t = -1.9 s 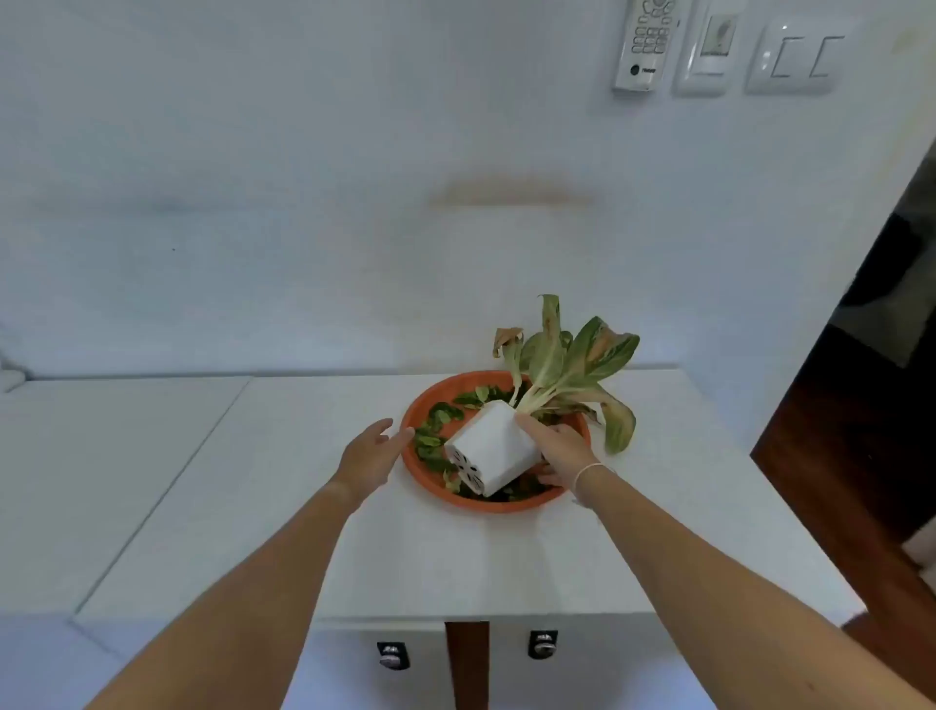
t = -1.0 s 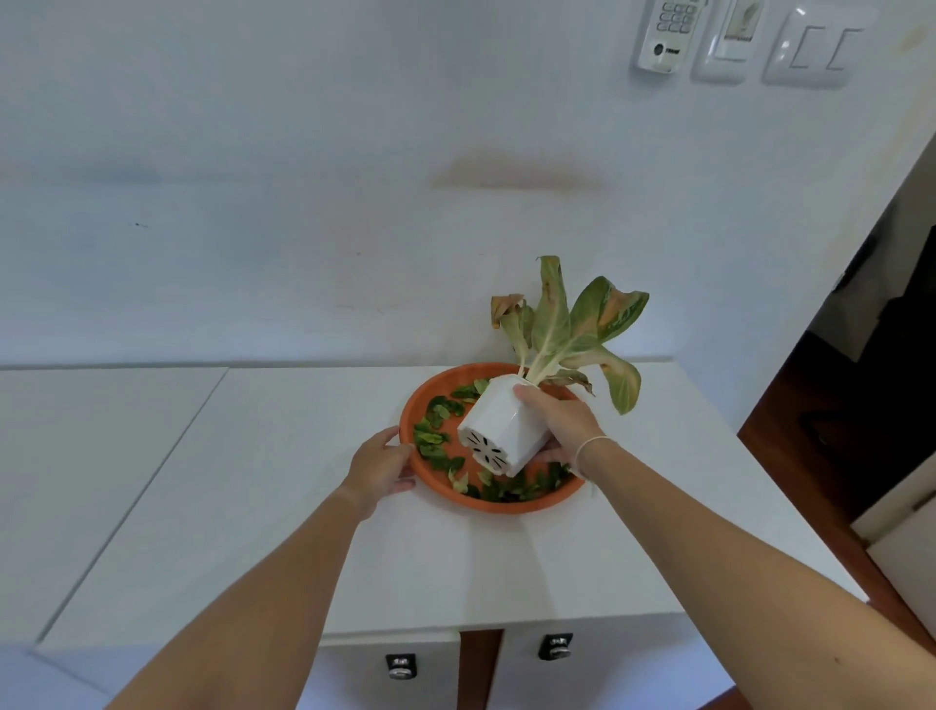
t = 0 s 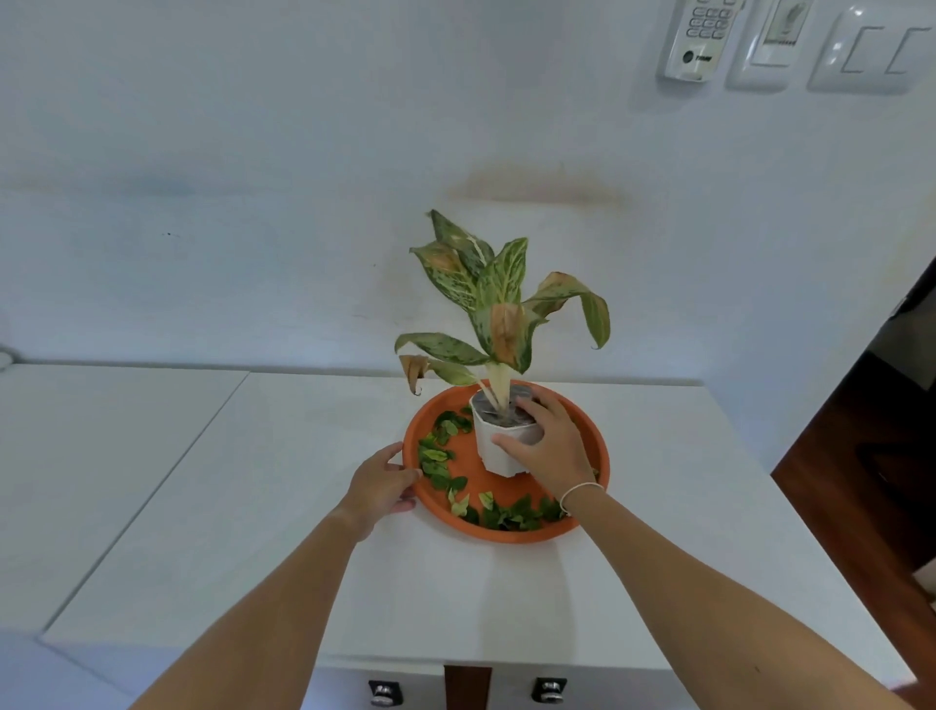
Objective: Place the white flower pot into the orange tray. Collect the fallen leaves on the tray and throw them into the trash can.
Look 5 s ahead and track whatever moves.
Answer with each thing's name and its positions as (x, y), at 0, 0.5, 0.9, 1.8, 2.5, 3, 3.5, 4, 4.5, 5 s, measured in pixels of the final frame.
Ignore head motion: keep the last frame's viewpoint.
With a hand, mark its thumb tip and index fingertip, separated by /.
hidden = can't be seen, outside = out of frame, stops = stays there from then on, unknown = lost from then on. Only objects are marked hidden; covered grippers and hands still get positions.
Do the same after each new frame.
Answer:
handful of small green leaves: (440, 474) (440, 474) (440, 474) (440, 474) (455, 482) (459, 484) (462, 488) (474, 497) (486, 499) (471, 484)
handful of small green leaves: (538, 511) (538, 511) (538, 511) (538, 511) (529, 506) (523, 506) (513, 500) (515, 510) (548, 493) (575, 483)
left hand: (421, 471)/(405, 446) (422, 473)/(405, 447) (422, 472)/(403, 447) (426, 476)/(403, 450) (490, 503)/(449, 457) (465, 487)/(458, 497) (458, 484)/(469, 468) (476, 494)/(487, 484) (478, 503)/(496, 503) (463, 472)/(488, 478)
right hand: (495, 435)/(515, 399) (487, 448)/(513, 410) (480, 450)/(511, 415) (483, 445)/(511, 411) (507, 518)/(551, 447) (522, 505)/(539, 489) (496, 502)/(516, 485) (527, 496)/(519, 499) (536, 489)/(541, 491) (568, 479)/(565, 467)

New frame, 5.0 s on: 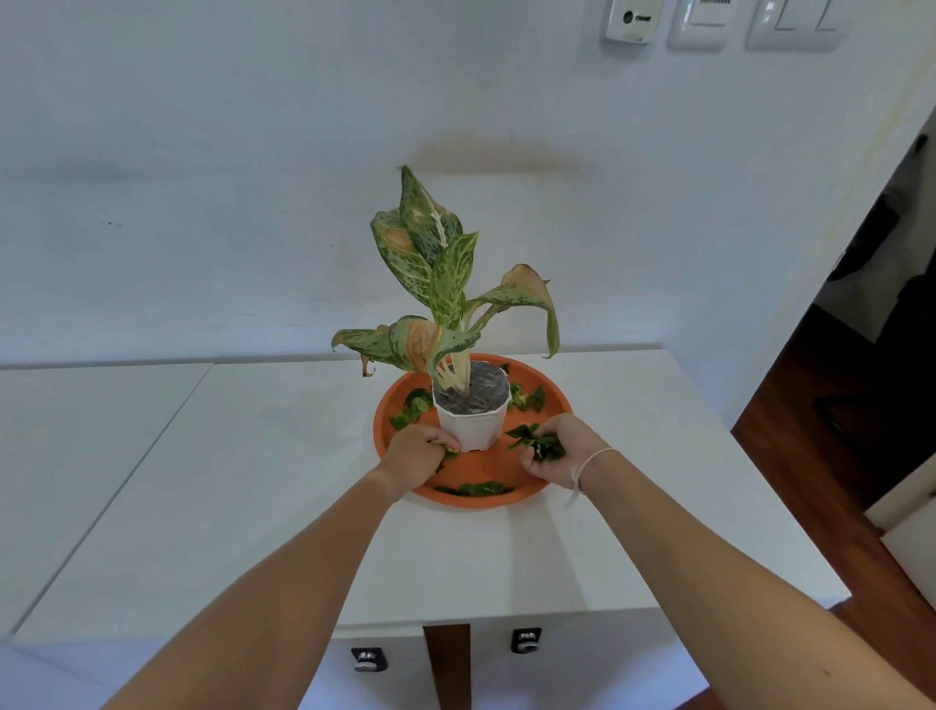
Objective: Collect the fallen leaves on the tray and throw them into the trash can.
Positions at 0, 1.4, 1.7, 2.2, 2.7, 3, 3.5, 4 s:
handful of small green leaves: (443, 457) hidden hidden (416, 443) (408, 447) hidden hidden hidden
handful of small green leaves: (538, 444) hidden hidden (524, 459) (528, 455) (498, 447) hidden hidden
right hand: (535, 444)/(532, 431) (485, 478)/(502, 460) (497, 467)/(512, 466) (518, 457)/(513, 452) (507, 421)/(518, 444) (480, 451)/(495, 475) (484, 470)/(487, 471) (494, 476)/(507, 467)

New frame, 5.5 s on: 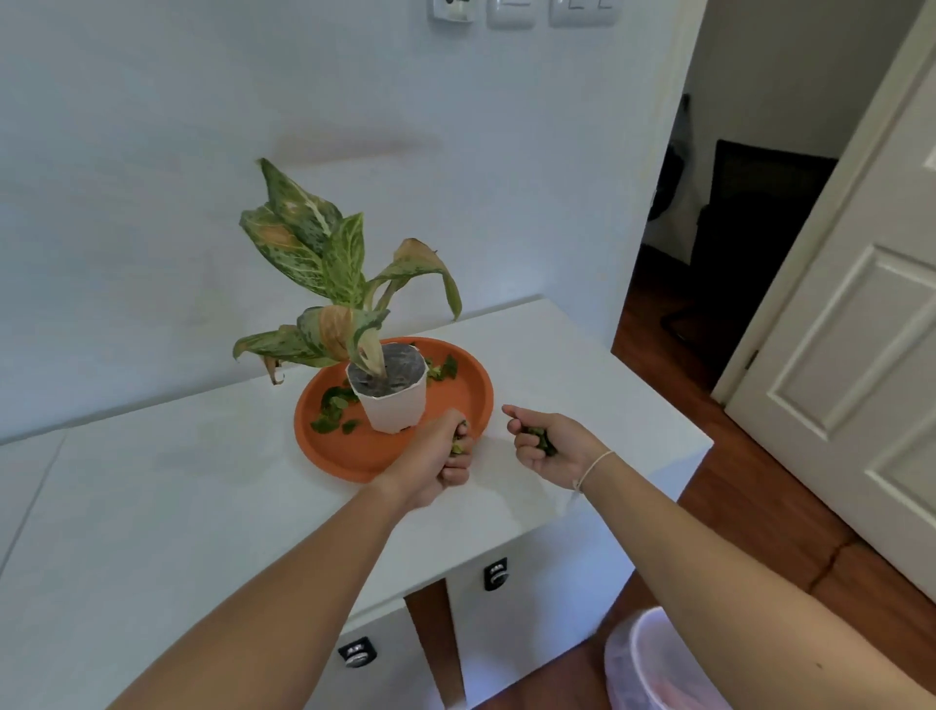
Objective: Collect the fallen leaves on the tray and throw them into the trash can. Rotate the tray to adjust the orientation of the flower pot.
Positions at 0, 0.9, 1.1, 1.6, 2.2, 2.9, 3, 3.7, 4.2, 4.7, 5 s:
handful of small green leaves: (458, 445) (740, 533) (730, 587) (669, 660) (669, 663) (669, 663) (669, 663) hidden hidden hidden hidden
handful of small green leaves: (541, 439) (819, 554) (809, 618) (726, 692) (685, 672) (685, 672) (685, 672) hidden hidden hidden hidden
left hand: (464, 430)/(459, 436) (791, 499)/(797, 514) (770, 551)/(779, 557) (697, 620)/(695, 628) (691, 623)/(681, 638) (795, 435)/(771, 443) (800, 393)/(774, 397) (488, 419)/(472, 409) (381, 469)/(377, 459) (378, 457)/(345, 431) (380, 463)/(372, 457)
right hand: (512, 418)/(504, 415) (824, 510)/(836, 529) (817, 570)/(822, 583) (747, 647)/(733, 650) (748, 657)/(723, 673) (851, 470)/(826, 485) (852, 415)/(825, 430) (557, 393)/(558, 371) (483, 409)/(491, 398) (479, 418)/(478, 420) (460, 437)/(459, 437)

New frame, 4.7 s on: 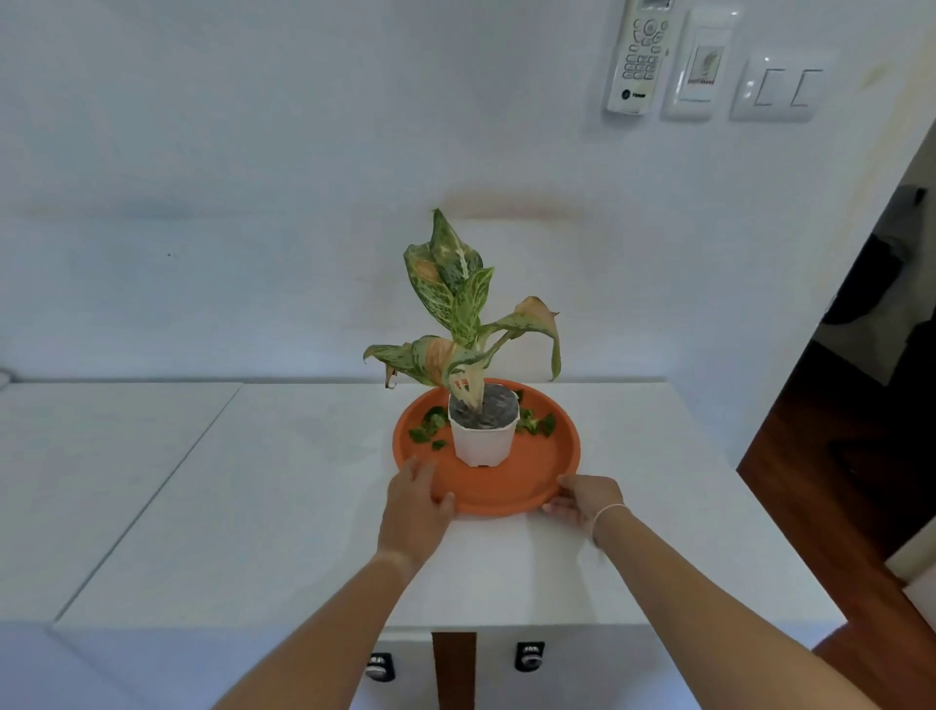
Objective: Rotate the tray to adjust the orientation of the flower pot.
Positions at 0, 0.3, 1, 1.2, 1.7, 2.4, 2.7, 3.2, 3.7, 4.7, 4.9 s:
round orange tray: (486, 447) (484, 445) (486, 469) (486, 470) (489, 448) (490, 462) (489, 451) (487, 450) (489, 458) (496, 451) (497, 452)
left hand: (451, 488)/(431, 454) (452, 494)/(446, 486) (395, 491)/(386, 471) (394, 490)/(385, 467) (450, 499)/(414, 466) (402, 490)/(389, 465) (421, 491)/(401, 465) (430, 496)/(401, 465) (407, 495)/(395, 471) (441, 497)/(414, 469) (445, 483)/(420, 454)
right hand: (558, 485)/(557, 487) (534, 497)/(532, 497) (577, 486)/(570, 489) (572, 490)/(569, 495) (550, 493)/(545, 491) (572, 484)/(571, 484) (556, 487)/(556, 488) (553, 488)/(546, 488) (569, 494)/(564, 491) (570, 493)/(562, 493) (575, 481)/(585, 472)

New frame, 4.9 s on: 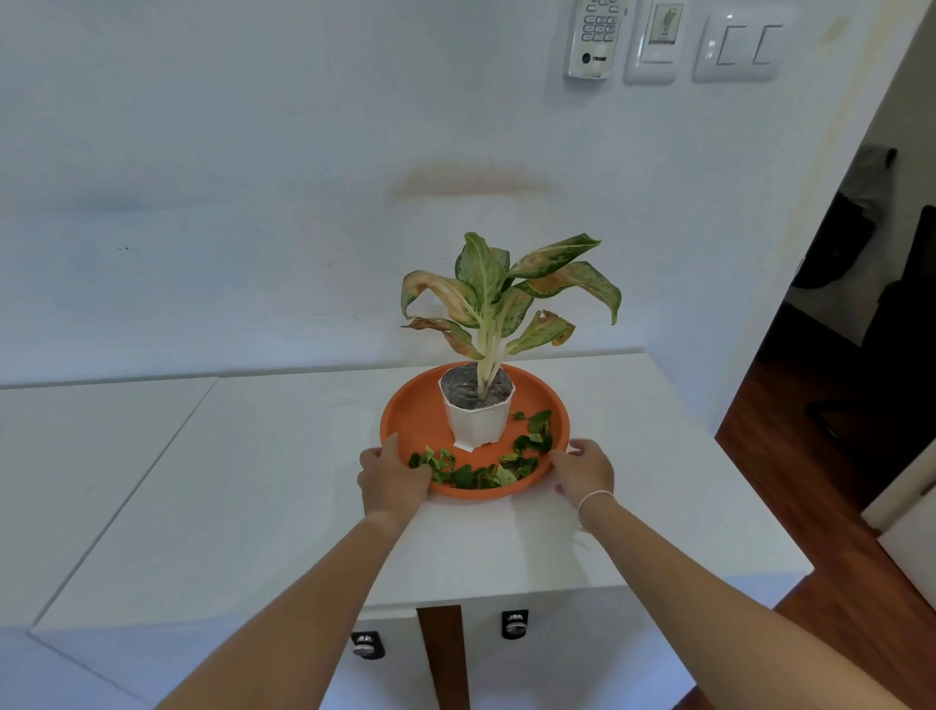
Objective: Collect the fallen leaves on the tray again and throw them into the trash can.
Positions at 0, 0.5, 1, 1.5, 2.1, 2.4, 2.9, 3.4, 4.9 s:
handful of small green leaves: (442, 467) (455, 448) (472, 440) (479, 441) (478, 441) (482, 449) (481, 455) (461, 448) (430, 430)
handful of small green leaves: (522, 454) (519, 454) (509, 460) (507, 460) (505, 461) (505, 466) (499, 470) (524, 437) (551, 438)
left hand: (424, 464)/(399, 436) (473, 463)/(446, 453) (488, 479)/(456, 454) (464, 469)/(476, 468) (458, 464)/(479, 452) (454, 471)/(482, 480) (453, 476)/(467, 492) (435, 456)/(459, 453) (423, 438)/(434, 424)
right hand: (552, 453)/(564, 444) (517, 454)/(530, 401) (505, 470)/(515, 417) (503, 472)/(528, 459) (503, 468)/(515, 441) (489, 468)/(517, 462) (507, 455)/(504, 461) (516, 442)/(513, 440) (535, 406)/(530, 423)

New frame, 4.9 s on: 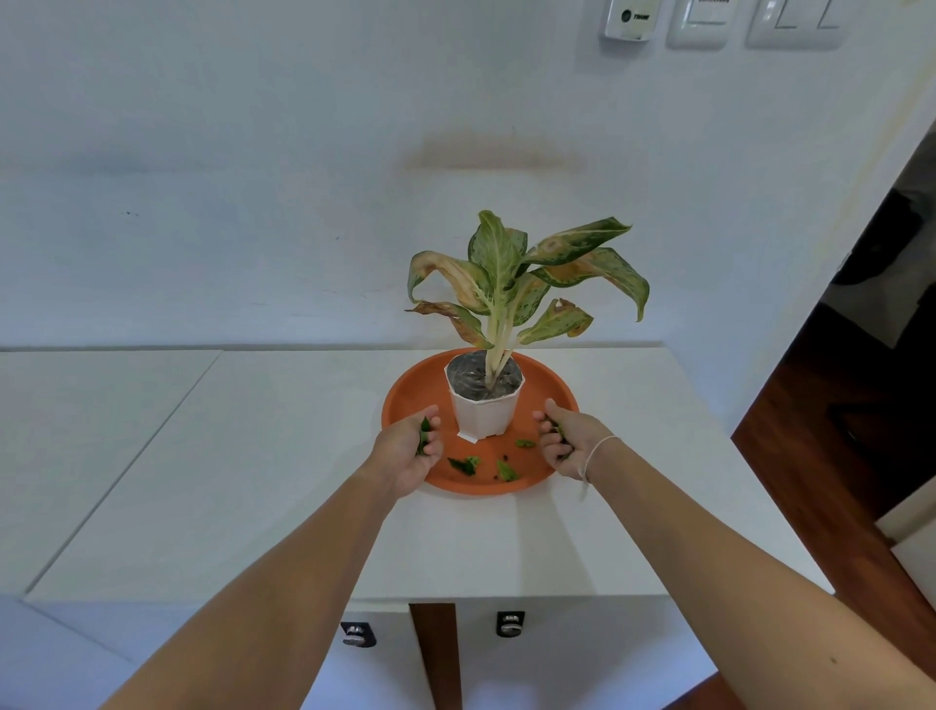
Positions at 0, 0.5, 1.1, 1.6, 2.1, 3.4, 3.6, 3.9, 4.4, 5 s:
handful of small green leaves: (424, 435) (444, 447) (468, 462) hidden hidden hidden hidden hidden (451, 441) hidden
handful of small green leaves: (560, 436) (539, 424) (513, 457) (499, 459) (516, 432) (579, 456) (583, 463) (584, 474) (563, 493) (548, 504)
left hand: (425, 427)/(437, 413) (455, 422)/(454, 442) (464, 455)/(467, 468) (440, 417)/(440, 442) (425, 417)/(415, 433) (494, 454)/(497, 458) (493, 452)/(492, 462) (489, 444)/(481, 459) (460, 437)/(459, 453) (432, 459)/(427, 470)
right hand: (545, 400)/(538, 419) (522, 429)/(541, 444) (493, 466)/(528, 466) (500, 455)/(505, 461) (501, 438)/(513, 446) (576, 438)/(571, 449) (566, 425)/(576, 455) (563, 436)/(571, 462) (535, 492)/(539, 505) (524, 507)/(535, 521)

